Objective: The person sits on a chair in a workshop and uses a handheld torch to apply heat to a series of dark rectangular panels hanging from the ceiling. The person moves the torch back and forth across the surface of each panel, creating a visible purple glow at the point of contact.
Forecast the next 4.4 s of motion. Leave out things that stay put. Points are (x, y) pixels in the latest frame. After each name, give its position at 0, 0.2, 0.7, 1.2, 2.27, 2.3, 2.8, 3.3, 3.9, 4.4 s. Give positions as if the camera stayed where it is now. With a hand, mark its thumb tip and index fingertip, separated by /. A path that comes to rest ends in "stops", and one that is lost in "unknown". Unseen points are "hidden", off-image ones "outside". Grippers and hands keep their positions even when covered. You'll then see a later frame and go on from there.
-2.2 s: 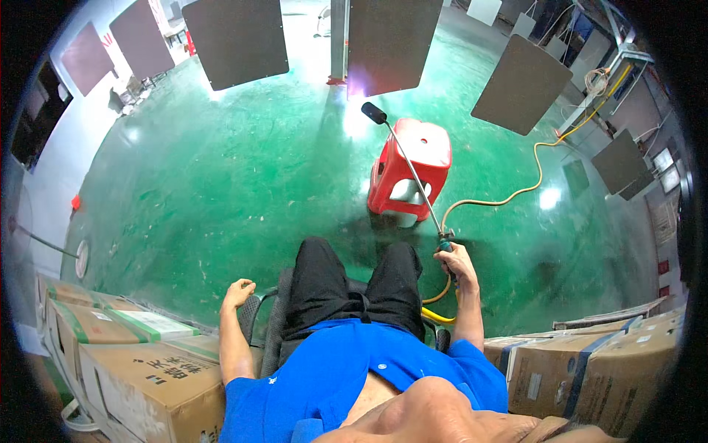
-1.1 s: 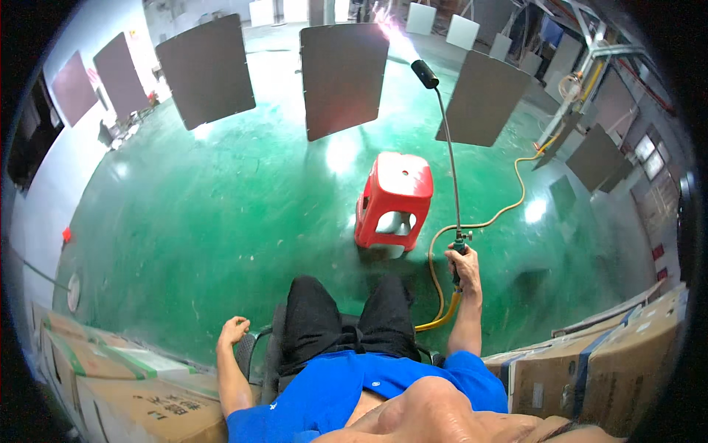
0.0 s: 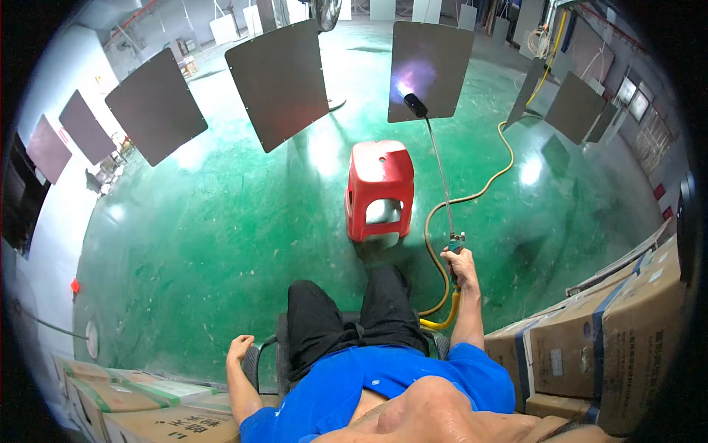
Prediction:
long-wand gas torch with yellow hose: (442, 179) (434, 187) (445, 191) (462, 181) (442, 149) (441, 151) (431, 181) (435, 185) (446, 142) (417, 141)
left hand: (253, 337)/(252, 337) (252, 337)/(251, 337) (252, 337)/(251, 338) (252, 335)/(251, 335) (252, 331)/(250, 330) (253, 331)/(250, 330) (254, 335)/(252, 334) (251, 348)/(246, 346) (249, 353)/(246, 354) (251, 340)/(247, 339)
right hand: (443, 253)/(446, 252) (441, 257)/(444, 258) (446, 256)/(449, 256) (456, 241)/(459, 243) (453, 241)/(456, 237) (452, 243)/(455, 239) (448, 263)/(451, 260) (445, 254)/(448, 252) (446, 211)/(449, 209) (432, 231)/(435, 226)

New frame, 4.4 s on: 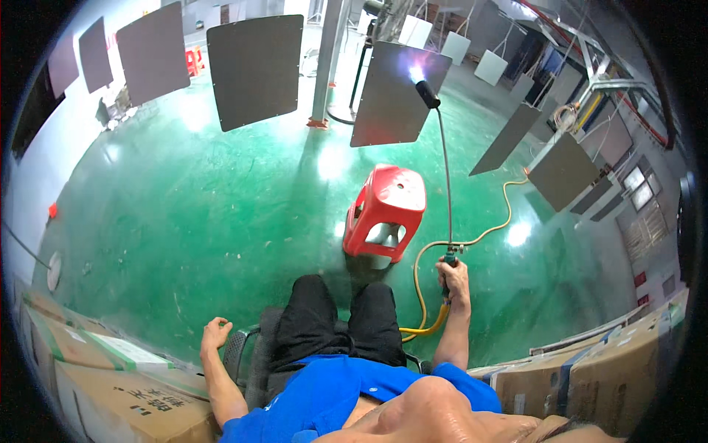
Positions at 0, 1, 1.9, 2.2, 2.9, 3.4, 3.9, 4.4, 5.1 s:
long-wand gas torch with yellow hose: (448, 179) (434, 178) (381, 199) (372, 218) (425, 193) (460, 195) (478, 208) (453, 227) (450, 229)
left hand: (230, 324)/(225, 322) (279, 328)/(273, 317) (276, 422)/(273, 424) (279, 419)/(276, 421) (280, 413)/(277, 415) (268, 362)/(270, 366) (236, 353)/(239, 362) (224, 339)/(227, 344) (220, 340)/(223, 345)
right hand: (438, 263)/(442, 260) (427, 262)/(431, 259) (400, 278)/(405, 275) (395, 287)/(403, 284) (418, 274)/(422, 274) (439, 279)/(444, 277) (453, 287)/(457, 286) (443, 298)/(445, 298) (439, 288)/(441, 291)

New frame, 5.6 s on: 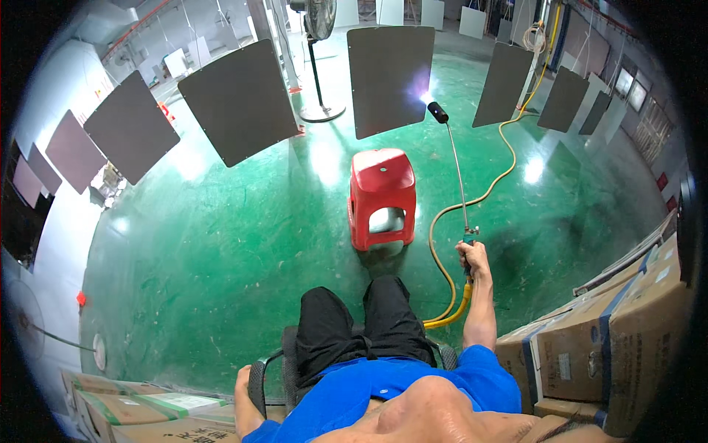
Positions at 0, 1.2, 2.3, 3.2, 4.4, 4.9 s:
long-wand gas torch with yellow hose: (460, 183) (423, 182) (416, 143) (373, 192) (401, 150) (391, 147)
left hand: (257, 366)/(260, 369) (246, 354)/(244, 353) (264, 356)/(255, 351) (264, 356)/(255, 351) (265, 356)/(255, 350) (262, 345)/(260, 344)
right hand: (458, 246)/(461, 245) (444, 261)/(448, 257) (432, 228)/(435, 226) (415, 263)/(418, 260) (420, 221)/(423, 221) (417, 233)/(420, 227)

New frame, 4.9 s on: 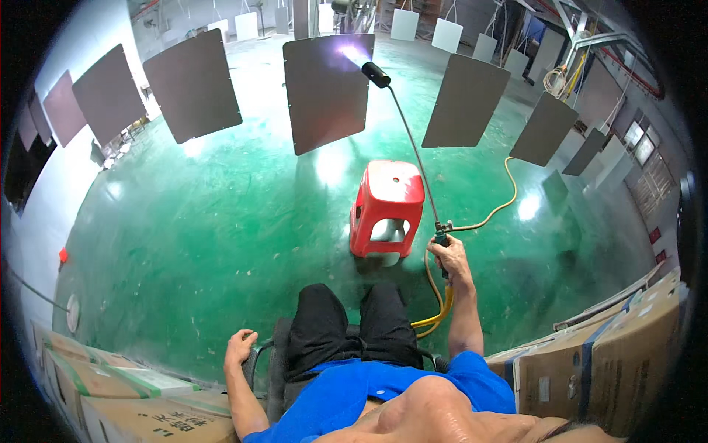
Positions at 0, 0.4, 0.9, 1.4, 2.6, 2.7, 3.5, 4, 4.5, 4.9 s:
long-wand gas torch with yellow hose: (419, 162) (466, 169) (463, 188) (444, 211) (473, 202) (478, 191) (461, 173) (445, 210) (457, 183) (433, 155)
right hand: (429, 246)/(433, 241) (452, 253)/(456, 251) (453, 267)/(456, 265) (444, 280)/(447, 280) (461, 262)/(464, 263) (466, 254)/(469, 254) (458, 259)/(461, 257) (450, 280)/(453, 281) (452, 262)/(455, 260) (439, 246)/(443, 242)

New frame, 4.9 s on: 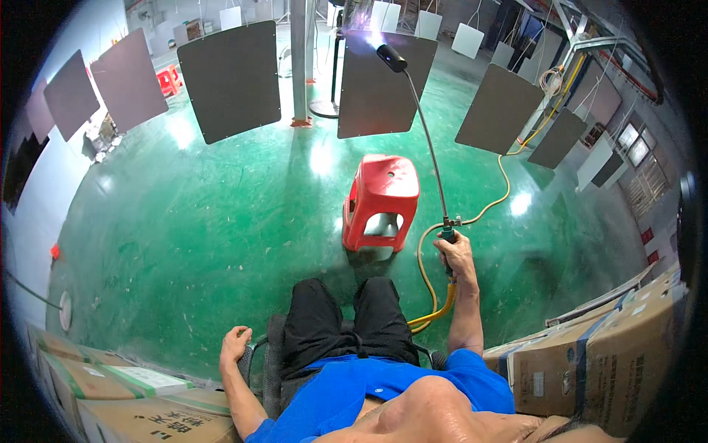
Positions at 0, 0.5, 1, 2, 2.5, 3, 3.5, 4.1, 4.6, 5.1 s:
long-wand gas torch with yellow hose: (431, 150) (410, 180) (398, 209) (439, 159) (461, 175) (478, 176) (454, 205) (469, 217) (476, 212) (492, 171)
left hand: (249, 330)/(246, 329) (250, 331)/(246, 330) (250, 331)/(245, 330) (250, 330)/(245, 330) (266, 328)/(255, 320) (334, 320)/(325, 303) (332, 318)/(325, 306) (331, 317)/(325, 306) (326, 322)/(320, 307) (252, 331)/(242, 323)
right hand: (436, 241)/(439, 237) (431, 264)/(433, 262) (424, 276)/(429, 274) (441, 246)/(445, 243) (451, 260)/(456, 258) (462, 252)/(466, 252) (447, 273)/(451, 273) (455, 275)/(458, 277) (459, 270)/(462, 272) (472, 244)/(475, 244)

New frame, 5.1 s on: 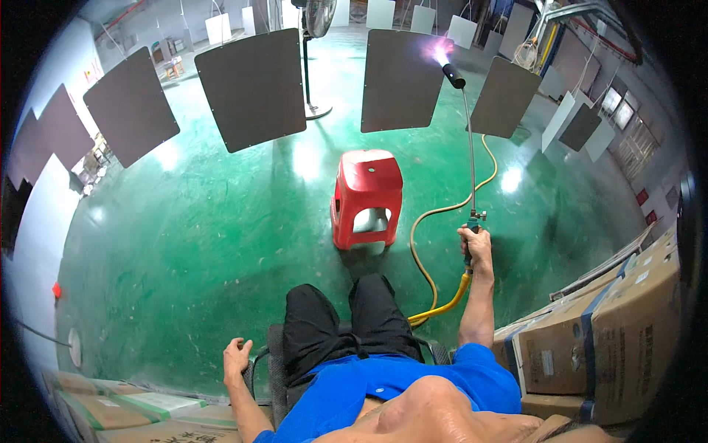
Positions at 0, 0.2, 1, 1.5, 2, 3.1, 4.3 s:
long-wand gas torch with yellow hose: (471, 153) (459, 151) (433, 188) (438, 172) (424, 141) (386, 201) (429, 146)
right hand: (460, 229)/(463, 229) (454, 233)/(457, 232) (439, 264)/(442, 263) (437, 249)/(441, 249) (429, 231)/(434, 228) (415, 267)/(421, 265) (432, 239)/(437, 235)

